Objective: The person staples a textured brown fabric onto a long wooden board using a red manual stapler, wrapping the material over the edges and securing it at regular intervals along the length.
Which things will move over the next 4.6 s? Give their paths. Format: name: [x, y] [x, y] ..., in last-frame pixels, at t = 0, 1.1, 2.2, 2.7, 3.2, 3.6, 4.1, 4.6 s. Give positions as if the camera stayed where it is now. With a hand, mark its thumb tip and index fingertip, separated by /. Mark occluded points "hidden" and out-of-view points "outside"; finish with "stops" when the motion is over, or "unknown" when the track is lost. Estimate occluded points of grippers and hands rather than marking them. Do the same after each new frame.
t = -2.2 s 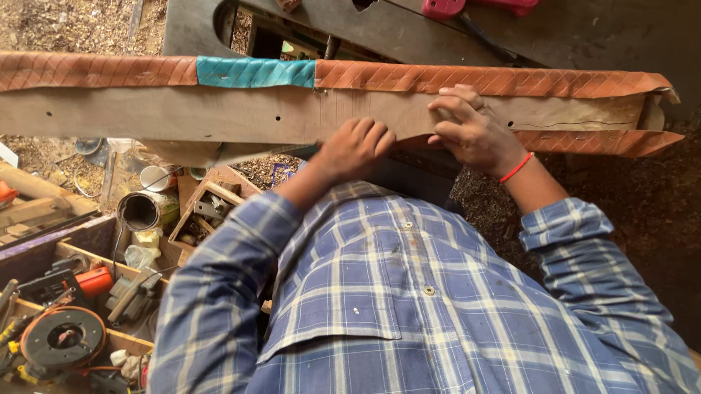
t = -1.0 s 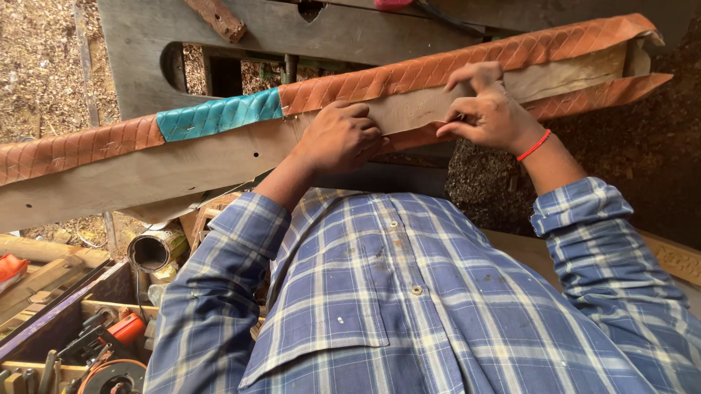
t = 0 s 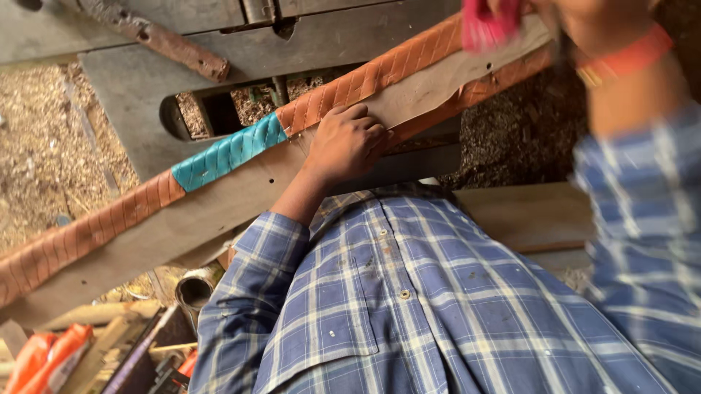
long wooden board covered in brown and teal fabric: [252, 175] [242, 162] [243, 165] [244, 164] [247, 167] [250, 168] [250, 166] [255, 168]
red stapler: hidden [450, 134] [455, 120] [442, 170] [438, 141] [436, 135] [437, 127] [441, 122]
left hand: [389, 141]/[380, 139] [378, 136]/[373, 133] [383, 133]/[371, 137] [384, 129]/[368, 135] [384, 127]/[372, 127] [387, 126]/[373, 129] [391, 125]/[376, 128] [393, 124]/[379, 128]

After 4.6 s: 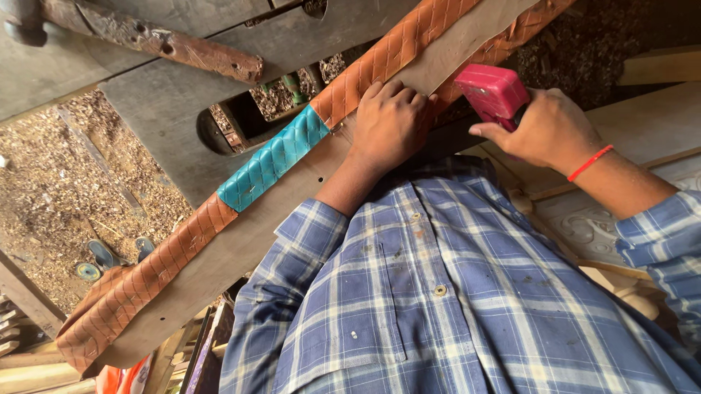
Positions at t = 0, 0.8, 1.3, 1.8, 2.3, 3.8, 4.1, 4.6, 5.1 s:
long wooden board covered in brown and teal fabric: [300, 178] [312, 154] [303, 152] [305, 168] [306, 159] [324, 143] [319, 141] [304, 140] [333, 158]
red stapler: [497, 98] [500, 110] [487, 112] [472, 115] [473, 118] [484, 127] [489, 131] [490, 140] [495, 124]
left hand: [435, 104]/[419, 111] [423, 129]/[413, 117] [417, 117]/[400, 114] [424, 121]/[400, 127] [424, 108]/[403, 116] [426, 108]/[405, 106] [401, 143]/[401, 118] [382, 113]/[374, 113] [421, 131]/[403, 129]
right hand: [476, 132]/[514, 116] [487, 127]/[497, 135] [476, 135]/[509, 135] [464, 135]/[499, 132] [462, 138]/[502, 140] [472, 144]/[494, 147] [478, 151]/[496, 150] [491, 166]/[506, 165] [491, 143]/[495, 145]

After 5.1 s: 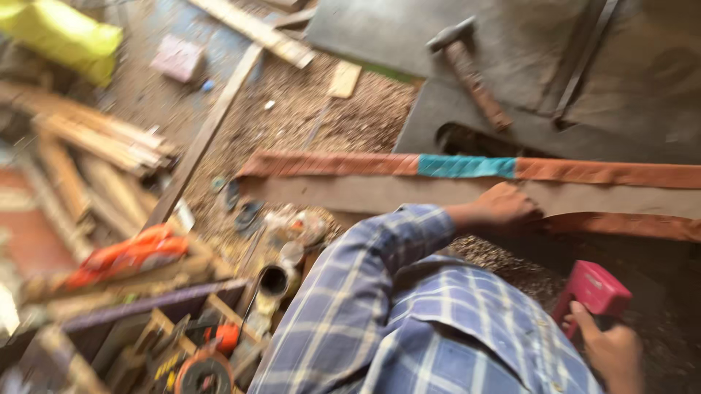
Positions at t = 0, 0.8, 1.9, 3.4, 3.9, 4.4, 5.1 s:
long wooden board covered in brown and teal fabric: [469, 190] [473, 194] [480, 199] [491, 201] [501, 206] [498, 195] [509, 199]
red stapler: [592, 300] [606, 289] [582, 280] [606, 313] [597, 307] [597, 307] [584, 279]
left hand: [543, 228]/[529, 221] [547, 236]/[548, 230] [556, 244]/[553, 238] [544, 251]/[526, 233] [542, 248]/[534, 239] [532, 242]/[529, 223] [546, 231]/[525, 226]
right hand: [577, 308]/[575, 319] [587, 294]/[610, 321] [554, 282]/[587, 316] [589, 314]/[592, 325] [581, 313]/[594, 329] [580, 316]/[594, 334] [570, 291]/[585, 303]

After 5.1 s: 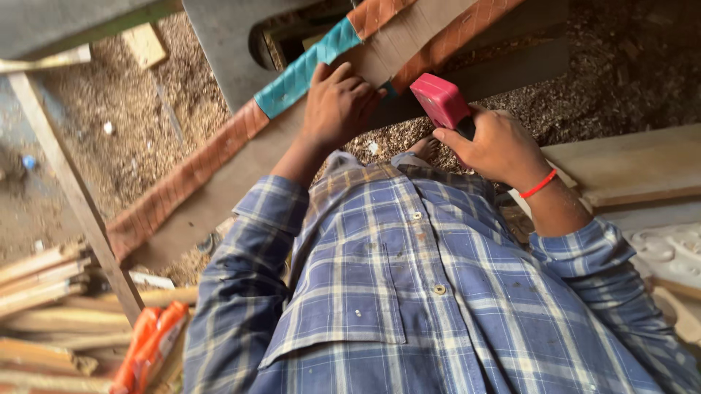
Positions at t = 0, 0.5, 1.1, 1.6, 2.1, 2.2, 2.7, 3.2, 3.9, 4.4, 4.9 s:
long wooden board covered in brown and teal fabric: [329, 91] [375, 67] [380, 65] [384, 64] [394, 63] [394, 66] [344, 87] [296, 98] [356, 93] [274, 65] [268, 46]
red stapler: [445, 108] [479, 92] [487, 80] [490, 78] [499, 77] [497, 82] [471, 145] [467, 160] [479, 164] [418, 159] [422, 100]
left hand: [383, 91]/[364, 101] [427, 82]/[414, 82] [432, 76]/[422, 76] [434, 76]/[423, 76] [443, 78]/[432, 77] [442, 80]/[430, 81] [302, 85]/[281, 57] [179, 152]/[175, 164] [234, 116]/[210, 129] [290, 155]/[264, 132] [272, 132]/[263, 110]
right hand: [439, 134]/[462, 126] [463, 108]/[500, 117] [473, 103]/[513, 111] [473, 105]/[520, 102] [473, 97]/[506, 96] [476, 108]/[508, 109] [461, 155]/[460, 160] [458, 166]/[463, 162] [469, 168]/[471, 169] [413, 173]/[415, 175] [406, 103]/[409, 95]

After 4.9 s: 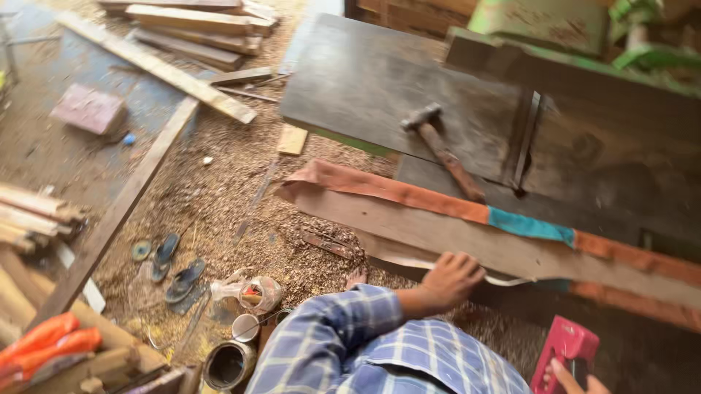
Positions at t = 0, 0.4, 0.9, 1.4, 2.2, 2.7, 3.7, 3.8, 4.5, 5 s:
long wooden board covered in brown and teal fabric: [525, 251] [519, 236] [531, 242] [531, 251] [566, 250] [582, 252] [582, 257] [584, 257] [592, 259] [578, 256]
red stapler: [565, 356] [542, 327] [515, 356] outside [607, 335] [600, 327] [608, 331] [606, 333] [616, 333] [581, 343]
left hand: [469, 286]/[480, 272] [469, 262]/[473, 257] [503, 264]/[520, 249] [515, 272]/[525, 263] [579, 279]/[559, 275] [587, 286]/[577, 273] [579, 276]/[565, 273] [581, 276]/[567, 274] [587, 278]/[577, 276] [578, 275]/[568, 273]
right hand: [553, 347]/[551, 344] [533, 336]/[537, 345] [499, 357]/[501, 367] outside [603, 343]/[602, 363] [594, 324]/[602, 352] [601, 333]/[616, 362] [601, 335]/[616, 365] [595, 327]/[612, 358] [573, 341]/[562, 356]

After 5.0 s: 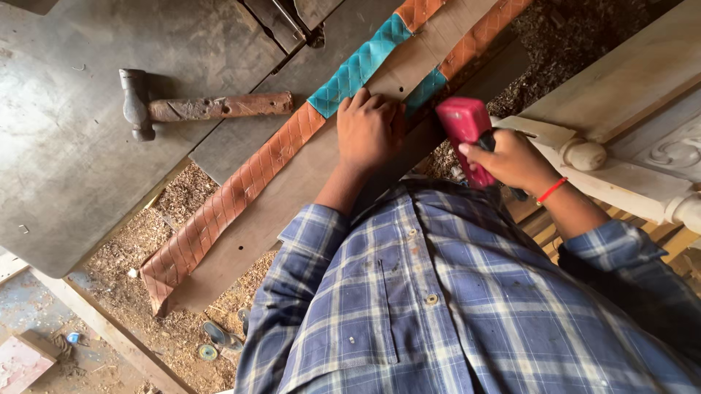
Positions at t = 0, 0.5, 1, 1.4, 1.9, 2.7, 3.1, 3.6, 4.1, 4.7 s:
long wooden board covered in brown and teal fabric: [383, 89] [381, 91] [399, 85] [410, 78] [414, 73] [438, 67] [383, 101] [320, 134] [337, 126] [381, 81]
red stapler: [470, 136] [475, 134] [460, 128] [474, 124] [475, 111] [506, 95] [453, 162] [391, 199] [398, 191] [440, 121]
left hand: [403, 108]/[397, 112] [398, 112]/[382, 125] [417, 111]/[396, 120] [414, 112]/[404, 114] [417, 105]/[406, 111] [442, 104]/[436, 103] [387, 135]/[372, 133] [331, 186]/[302, 178] [335, 158]/[324, 164] [383, 111]/[373, 109]
right hand: [463, 150]/[471, 159] [470, 151]/[484, 157] [456, 140]/[480, 145] [471, 138]/[492, 146] [471, 126]/[507, 123] [479, 115]/[518, 120] [445, 180]/[468, 174] [390, 220]/[413, 212] [391, 209]/[402, 189] [425, 141]/[468, 127]

